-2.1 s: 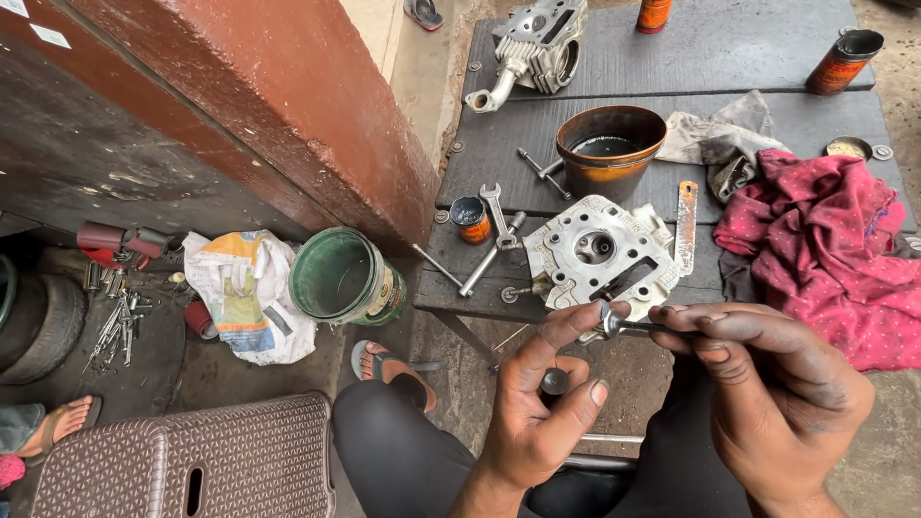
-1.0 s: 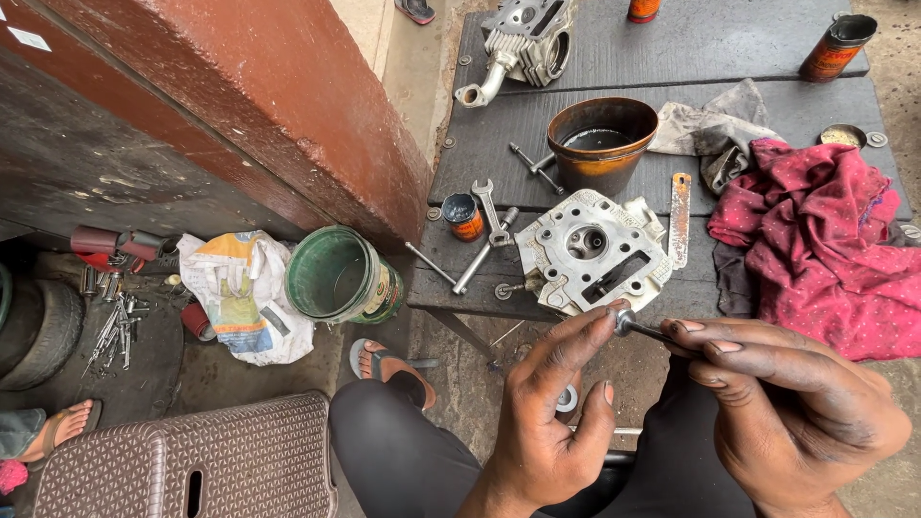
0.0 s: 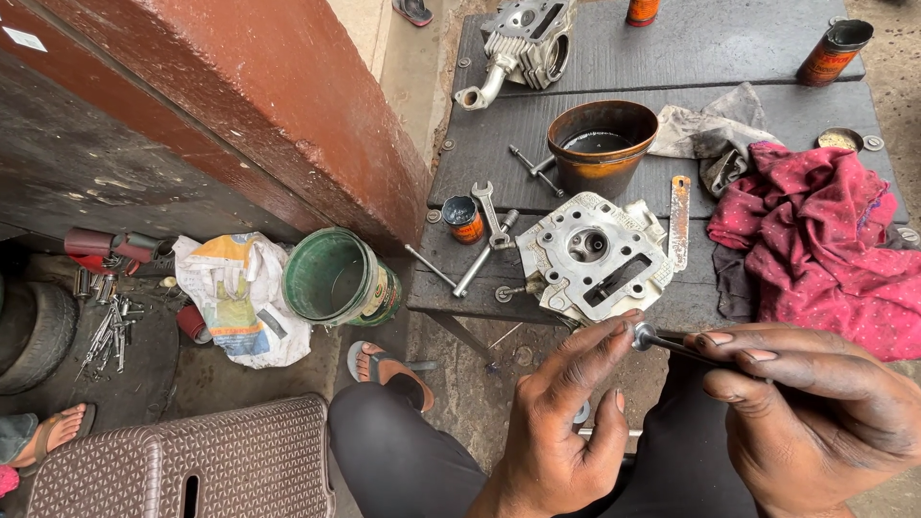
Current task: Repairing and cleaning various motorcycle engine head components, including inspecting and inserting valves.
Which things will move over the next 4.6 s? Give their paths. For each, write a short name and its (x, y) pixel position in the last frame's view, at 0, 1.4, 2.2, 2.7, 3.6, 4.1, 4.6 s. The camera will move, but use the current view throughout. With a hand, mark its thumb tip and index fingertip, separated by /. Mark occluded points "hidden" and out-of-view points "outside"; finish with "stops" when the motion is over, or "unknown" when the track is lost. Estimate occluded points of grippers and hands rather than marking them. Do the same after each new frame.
metal engine valve: (665, 342) (634, 116) (591, 94) (612, 134) (619, 124) (571, 250) (566, 250)
metal engine valve: (580, 413) (484, 444) (490, 438) (495, 435) (500, 426) stops
left hand: (615, 398)/(627, 326) (518, 426)/(495, 369) (519, 419)/(502, 372) (521, 412)/(509, 366) (527, 409)/(515, 363) (524, 408)/(502, 357) (524, 408)/(502, 358)
right hand: (712, 365)/(750, 366) (631, 110)/(650, 100) (609, 84)/(642, 83) (628, 107)/(648, 117) (616, 161)/(644, 86) (573, 253)/(594, 218) (563, 260)/(592, 227)

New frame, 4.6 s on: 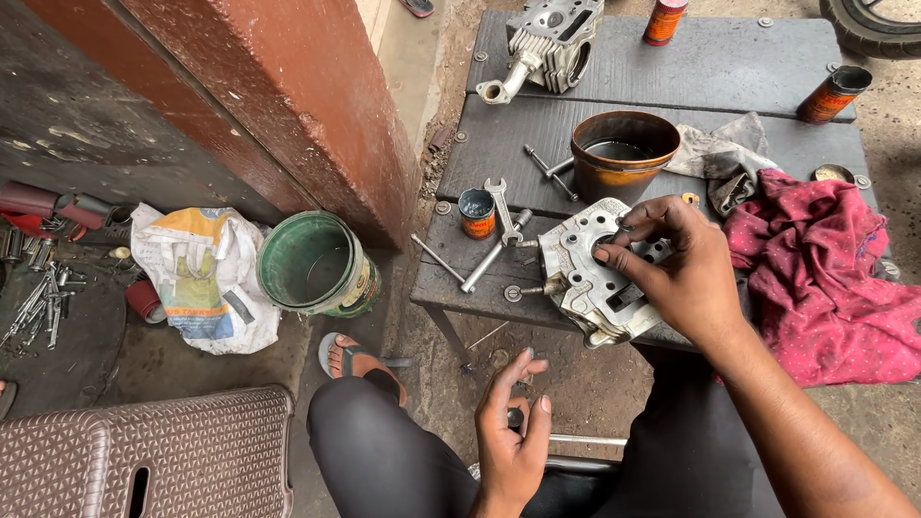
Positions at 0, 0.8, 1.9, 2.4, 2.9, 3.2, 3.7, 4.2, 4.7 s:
metal engine valve: (514, 417) (519, 415) (517, 418) (542, 431) (579, 451) (566, 424) (605, 406) (697, 388) (707, 389)
red dotted cloth: (827, 273) (827, 273) (815, 261) (784, 285) stops
left hand: (543, 402)/(526, 351) (547, 400)/(534, 350) (546, 402)/(532, 354) (465, 398)/(497, 325) (542, 363)/(529, 297) (536, 359)/(518, 295) (573, 393)/(573, 328) (606, 466)/(641, 355) (652, 486)/(660, 368)
right hand: (601, 257)/(635, 227) (596, 317)/(622, 252) outside/(898, 200) (781, 240)/(775, 255) (750, 361)/(758, 352) (571, 486)/(587, 435) (635, 440)/(652, 425) (734, 401)/(745, 367) (746, 400)/(755, 375)

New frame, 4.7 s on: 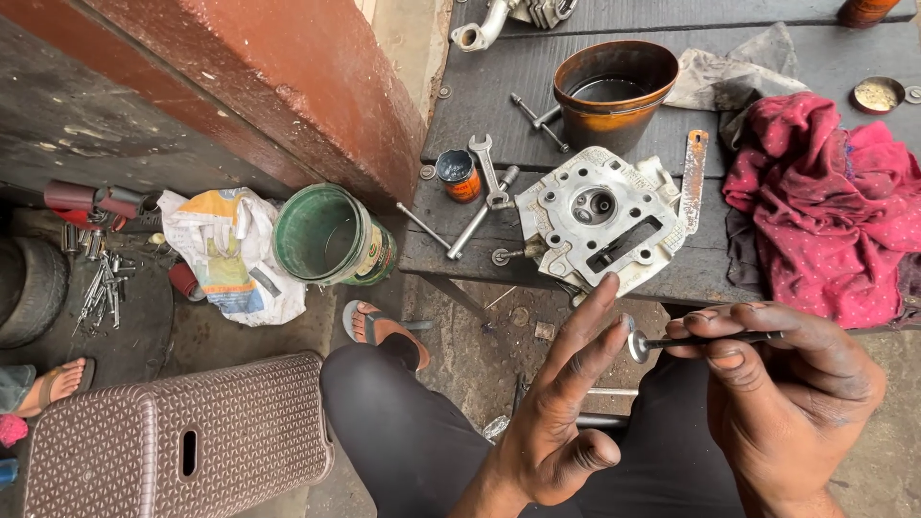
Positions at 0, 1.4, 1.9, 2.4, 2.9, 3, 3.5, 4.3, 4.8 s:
metal engine valve: (688, 341) (707, 346) (708, 347) (709, 350) (708, 354) (708, 355) (718, 368) (718, 385) (725, 394)
left hand: (601, 449)/(623, 323) (650, 462)/(648, 352) (658, 459)/(654, 356) (656, 455)/(654, 359) (660, 453)/(654, 361) (656, 450)/(645, 354) (508, 422)/(637, 373) (598, 477)/(656, 389) (536, 456)/(645, 387)
right hand: (730, 350)/(742, 322) (727, 348)/(754, 332) (729, 343)/(758, 338) (720, 349)/(761, 347) (710, 355)/(754, 352) (710, 354)/(753, 350) (756, 376)/(786, 374) (738, 395)/(774, 392) (767, 406)/(800, 407)

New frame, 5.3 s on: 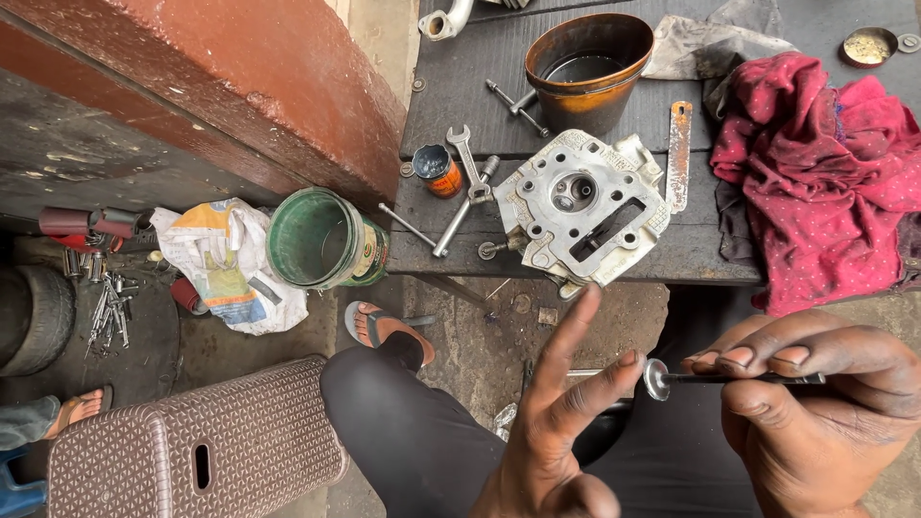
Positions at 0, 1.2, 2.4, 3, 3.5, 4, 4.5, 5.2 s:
metal engine valve: (711, 378) (716, 370) (711, 354) (606, 162) (559, 76) (571, 9) outside outside
left hand: (593, 504)/(636, 363) (572, 475)/(635, 380) (466, 409)/(573, 303) (397, 299)/(426, 272) (460, 308)/(471, 289) (466, 308)/(477, 292) (468, 307)/(476, 291) (471, 301)/(476, 287)
right hand: (746, 385)/(787, 385) (753, 377)/(795, 381) (749, 367)/(790, 375) (633, 33)/(643, 16) (568, 79)/(589, 45) outside outside (629, 42)/(640, 19)

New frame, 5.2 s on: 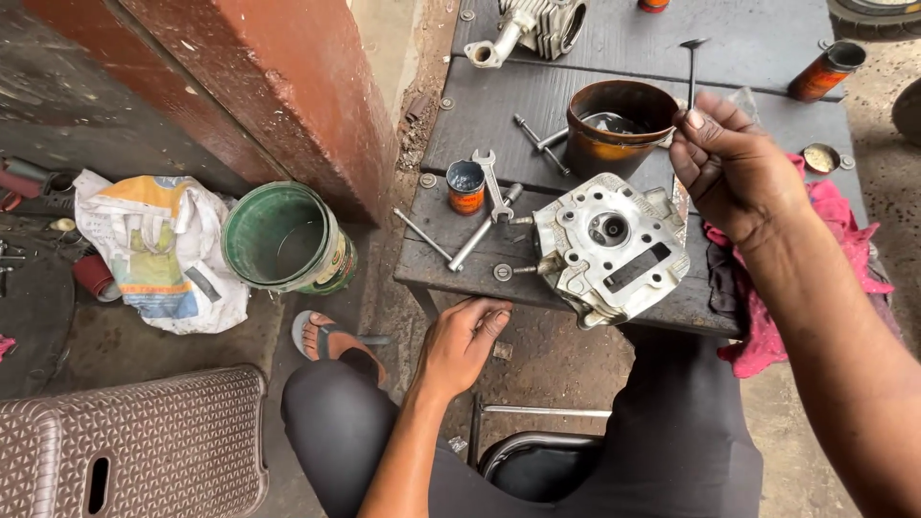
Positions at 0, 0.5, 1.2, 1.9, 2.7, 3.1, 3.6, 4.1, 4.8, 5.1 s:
metal engine valve: (692, 75) (678, 78) (607, 224) (602, 226) (605, 227) (609, 232) (609, 232) hidden hidden hidden
red dotted cloth: (813, 266) (813, 266) (813, 266) (813, 266) (813, 266) (813, 266) (813, 266) (813, 266) (813, 266) (782, 246)
silver cylinder head: (610, 249) (610, 249) (610, 249) (610, 249) (610, 249) (610, 249) (610, 255) (603, 213) (615, 208) (615, 208)
left hand: (506, 314)/(505, 304) (510, 316)/(507, 307) (520, 325)/(515, 311) (525, 329)/(515, 312) (525, 332)/(514, 313) (526, 334)/(513, 315) (528, 336)/(516, 317) (533, 336)/(522, 323) (535, 330)/(527, 313) (570, 360)/(570, 344)
right hand: (696, 117)/(702, 101) (687, 109)/(724, 56) (612, 215)/(623, 181) (618, 230)/(618, 212) (615, 287)/(615, 230) (634, 290)/(632, 223) (638, 313)/(628, 283) (620, 247)/(619, 174) (725, 208)/(744, 173) (829, 219)/(840, 210)

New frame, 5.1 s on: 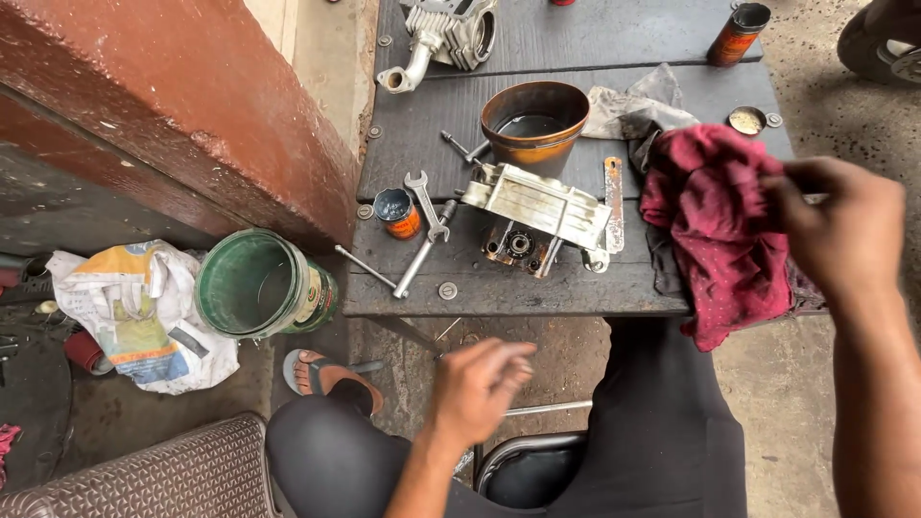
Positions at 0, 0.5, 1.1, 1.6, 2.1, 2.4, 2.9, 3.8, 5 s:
red dotted cloth: (719, 223) (746, 287) (854, 310) (801, 300) (720, 219) stops
T-handle socket wrench: (417, 259) (417, 259) (417, 259) (417, 259) (417, 259) (439, 228) (449, 287) (545, 377) (521, 318)
open-end spanner: (427, 206) (427, 206) (427, 206) (427, 206) (427, 206) (430, 203) (454, 259) hidden (588, 185)
left hand: (529, 367)/(530, 350) (744, 305)/(759, 302) (844, 380)/(795, 291) (749, 329)/(722, 305) (431, 280)/(416, 257) (457, 249)/(446, 213) (457, 295)/(455, 282) (546, 415)/(537, 369) (523, 350)/(514, 309)
right hand: (764, 188)/(774, 177) (764, 302)/(786, 291) outside/(843, 257) (836, 302)/(822, 276) (720, 260)/(730, 266) (629, 365)/(643, 365) (581, 360)/(554, 367) (594, 280)/(658, 218) (540, 267)/(593, 197)

